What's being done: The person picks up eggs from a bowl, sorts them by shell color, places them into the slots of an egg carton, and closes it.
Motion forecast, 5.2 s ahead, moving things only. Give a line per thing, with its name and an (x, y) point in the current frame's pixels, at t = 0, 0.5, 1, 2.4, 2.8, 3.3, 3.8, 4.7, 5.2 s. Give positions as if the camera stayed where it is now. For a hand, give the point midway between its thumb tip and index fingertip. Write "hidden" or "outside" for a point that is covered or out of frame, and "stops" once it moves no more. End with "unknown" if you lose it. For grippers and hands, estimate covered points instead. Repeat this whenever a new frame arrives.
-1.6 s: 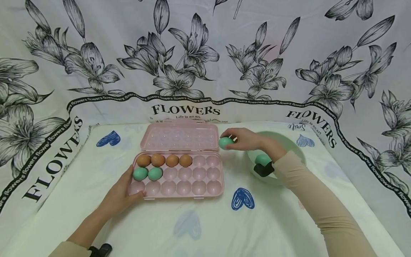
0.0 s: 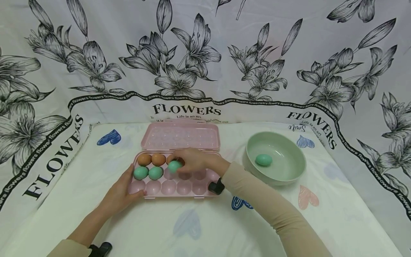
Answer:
right hand: (168, 168) (163, 173) (163, 174) (186, 154) (222, 134) (251, 139) (259, 152) (260, 164) (261, 164)

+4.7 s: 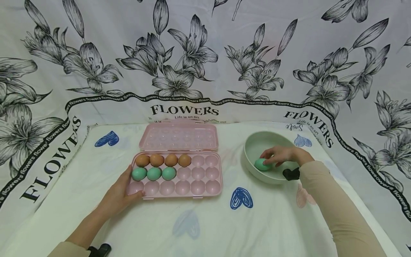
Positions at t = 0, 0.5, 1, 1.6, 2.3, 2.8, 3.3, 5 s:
green egg: (262, 164) (262, 164) (260, 158) (258, 147) (238, 141) (219, 144) (204, 150) (182, 172)
right hand: (258, 163) (259, 163) (257, 157) (253, 146) (233, 139) (213, 143) (198, 150) (178, 174)

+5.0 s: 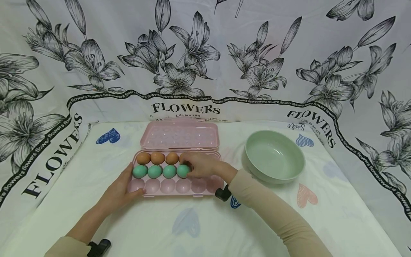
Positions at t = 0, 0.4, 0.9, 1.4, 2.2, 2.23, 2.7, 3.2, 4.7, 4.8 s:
right hand: (179, 172) (179, 172) (179, 170) (188, 151) (207, 135) (207, 135) (212, 135) (213, 140) (215, 134) (215, 134)

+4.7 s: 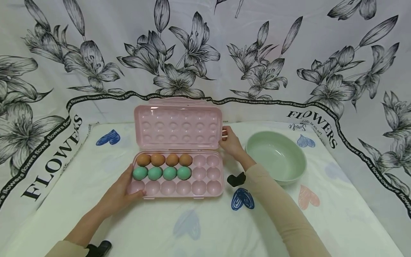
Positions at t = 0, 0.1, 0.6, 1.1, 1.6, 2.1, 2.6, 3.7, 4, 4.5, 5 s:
pink plastic egg carton with hinged lid: (177, 153) (177, 153) (177, 153) (177, 154) (176, 158) (174, 167) (173, 171) (174, 175) stops
left hand: (133, 176) (132, 175) (122, 147) (120, 125) (126, 129) (123, 145) (116, 160) (138, 185) (139, 187) stops
right hand: (215, 135) (215, 135) (215, 135) (215, 134) (217, 139) (218, 147) (219, 157) (195, 186) (193, 188) stops

